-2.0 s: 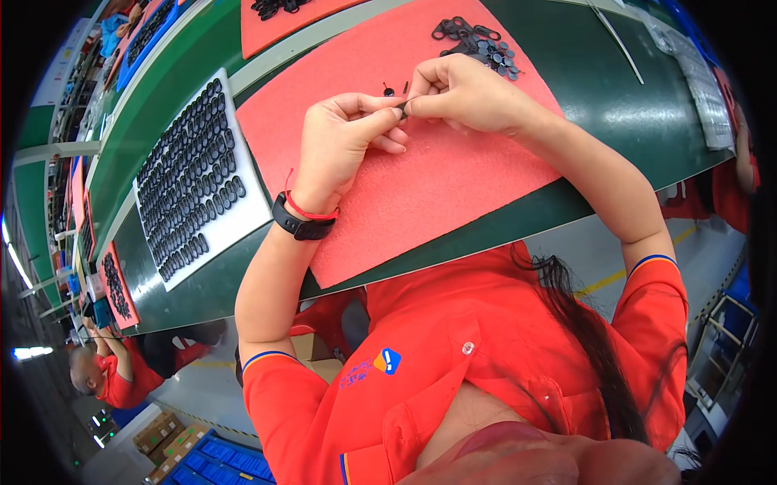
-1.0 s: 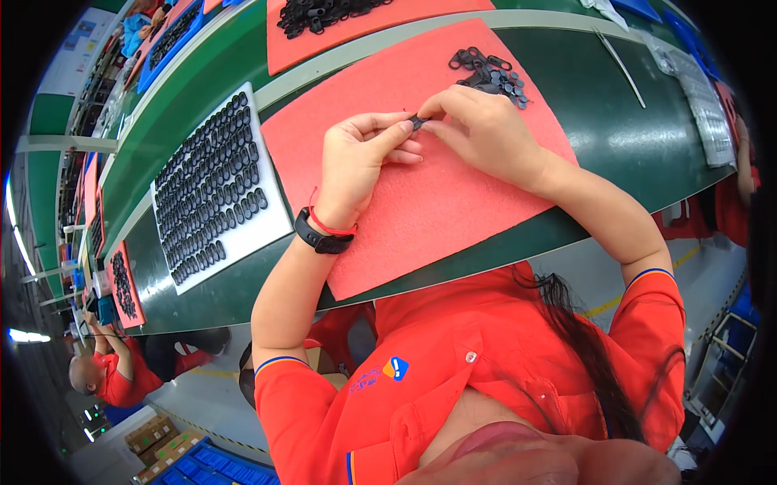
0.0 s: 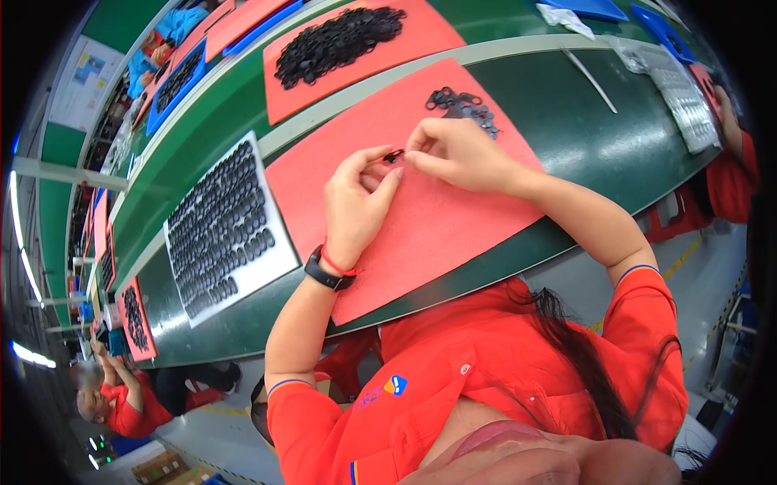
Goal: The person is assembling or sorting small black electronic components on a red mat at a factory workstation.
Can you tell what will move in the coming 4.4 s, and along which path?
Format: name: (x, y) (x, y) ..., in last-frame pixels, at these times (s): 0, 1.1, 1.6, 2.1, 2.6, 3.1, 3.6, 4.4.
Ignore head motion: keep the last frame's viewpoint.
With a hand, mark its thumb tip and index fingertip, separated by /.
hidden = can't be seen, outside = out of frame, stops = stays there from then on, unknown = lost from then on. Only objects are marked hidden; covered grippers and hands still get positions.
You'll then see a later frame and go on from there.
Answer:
metal tweezers: (591, 80) (489, 23) (395, 146) (395, 146) (394, 155) (395, 147) (391, 155) (389, 159)
left hand: (391, 170)/(390, 156) (358, 153)/(358, 151) (364, 151)/(361, 149) (364, 150)/(359, 150) (362, 158)/(355, 157) (346, 158)/(341, 157) (342, 156)/(337, 156) (337, 154)/(332, 158)
right hand: (410, 158)/(415, 153) (505, 42)/(508, 39) (415, 152)/(416, 141) (415, 152)/(417, 142) (411, 164)/(411, 164) (390, 164)/(396, 157) (385, 165)/(392, 171) (387, 166)/(395, 176)

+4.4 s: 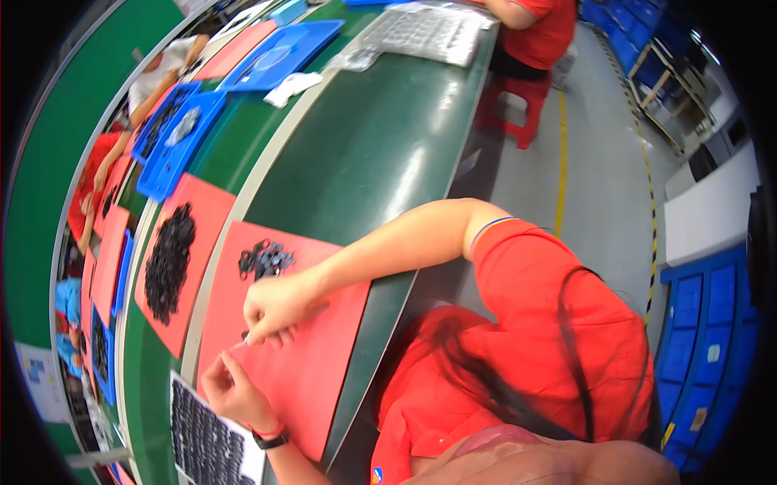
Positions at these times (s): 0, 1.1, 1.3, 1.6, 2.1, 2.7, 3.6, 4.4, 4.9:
black oval plastic part: (249, 335) (249, 335) (249, 335) (249, 335) (257, 329) (260, 324) (267, 333) stops
metal tweezers: (243, 343) (298, 179) stops
left hand: (225, 353)/(225, 357) (267, 342)/(259, 341) (266, 337)/(253, 341) (263, 334)/(251, 336) (265, 325)/(256, 321) (258, 331)/(258, 320) (264, 335)/(264, 322) stops
right hand: (254, 341)/(268, 339) (260, 331)/(267, 335) (263, 331)/(269, 336) (263, 329)/(261, 326) (265, 307)/(269, 306) (264, 311)/(263, 309) (267, 324)/(271, 313) (268, 320)/(273, 309) (271, 324)/(272, 315)

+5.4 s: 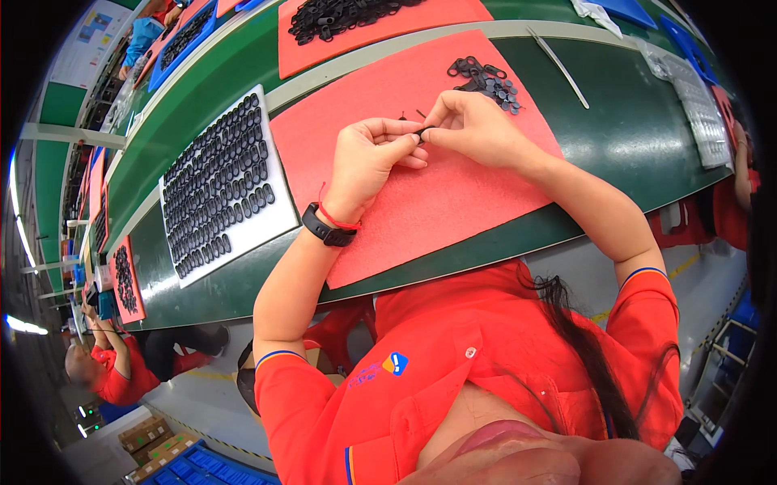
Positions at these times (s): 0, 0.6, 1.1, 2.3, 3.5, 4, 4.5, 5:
black oval plastic part: (421, 133) (422, 132) (423, 130) (409, 130) (239, 232) (230, 238) stops
left hand: (413, 134)/(418, 126) (415, 128)/(420, 122) (415, 132)/(420, 125) (398, 127)/(403, 123) (235, 221)/(230, 221) (280, 481)/(274, 435) outside/(293, 473) (398, 122)/(389, 112)
right hand: (429, 134)/(435, 127) (429, 127)/(436, 126) (428, 129)/(434, 125) (431, 118)/(438, 122) (434, 123)/(438, 125) (472, 81)/(477, 72) (465, 88)/(475, 83) (454, 87)/(462, 84)

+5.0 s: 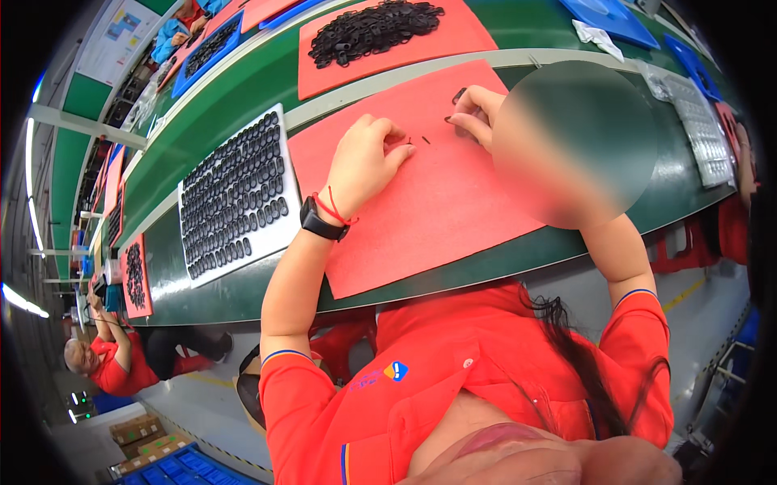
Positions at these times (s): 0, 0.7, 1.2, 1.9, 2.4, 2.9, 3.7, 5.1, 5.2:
black oval plastic part: (450, 119) (399, 131) (386, 129) (398, 144) (418, 143) (418, 148) (417, 156) (422, 163) (422, 163)
left hand: (405, 147)/(398, 138) (384, 124)/(392, 128) (373, 123)/(378, 123) (396, 137)/(401, 134) (407, 146)/(411, 135) (408, 151)/(415, 142) (410, 154)/(416, 147) (416, 160)/(419, 154) (416, 159)/(418, 154)
right hand: (458, 116)/(466, 113) (424, 132)/(423, 128) (423, 145)/(424, 133) (430, 140)/(426, 136) (436, 133)/(430, 128) (429, 144)/(432, 140) (427, 143)/(432, 138) (425, 158)/(436, 156) (426, 158)/(436, 157)

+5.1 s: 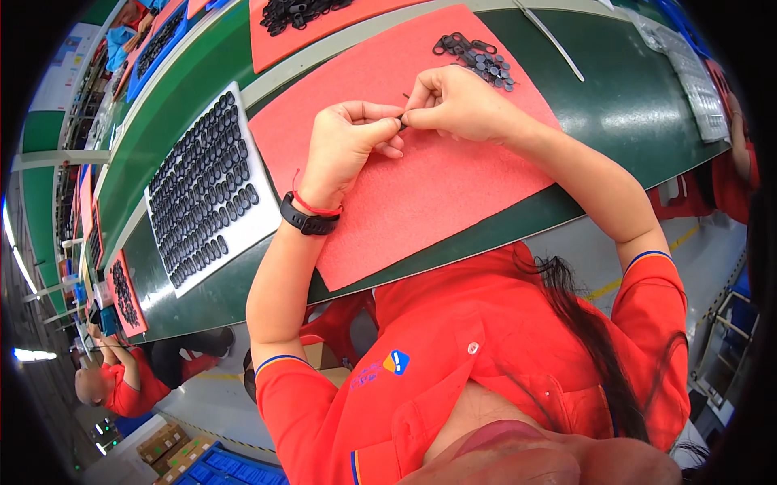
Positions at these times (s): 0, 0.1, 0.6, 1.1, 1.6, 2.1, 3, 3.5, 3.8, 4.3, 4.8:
black oval plastic part: (402, 122) (402, 122) (400, 121) (400, 113) (402, 114) (401, 115) (356, 105) (223, 238) stops
left hand: (395, 120)/(397, 113) (395, 119)/(396, 112) (393, 120)/(396, 113) (392, 112)/(396, 104) (394, 113)/(397, 107) (397, 115)/(398, 110) (345, 107)/(349, 101) (215, 229)/(214, 226) (224, 230)/(223, 228) (274, 168)/(270, 163) (422, 33)/(409, 23)
right hand: (405, 117)/(417, 113) (406, 117)/(417, 114) (412, 119)/(418, 116) (408, 108)/(419, 108) (408, 107)/(418, 108) (409, 109)/(419, 109) (403, 91)/(409, 93) (402, 110)/(402, 101) (403, 115)/(403, 105) (412, 113)/(413, 108) (452, 73)/(454, 64)

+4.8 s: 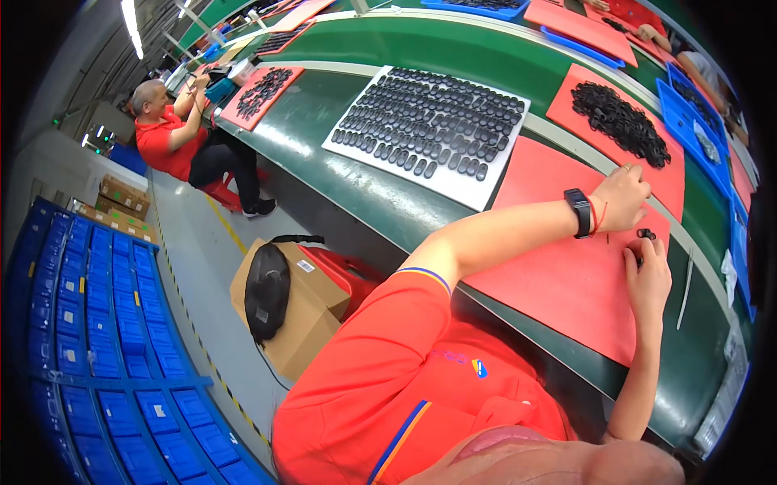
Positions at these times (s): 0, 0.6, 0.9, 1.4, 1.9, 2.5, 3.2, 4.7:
black oval plastic frame: hidden hidden hidden (648, 245) (618, 251) hidden hidden hidden
left hand: (641, 211)/(641, 198) (619, 208)/(622, 198) (618, 189)/(617, 185) (623, 240)/(626, 231) (628, 233)/(625, 231) (598, 239)/(600, 233) (610, 224)/(607, 223) (620, 225)/(624, 218)
right hand: (633, 249)/(639, 246) (632, 263)/(634, 255) (643, 258)/(643, 246) (658, 251)/(656, 247) (638, 249)/(638, 244) (618, 243)/(620, 240) (618, 236)/(625, 238) (643, 242)/(639, 235)

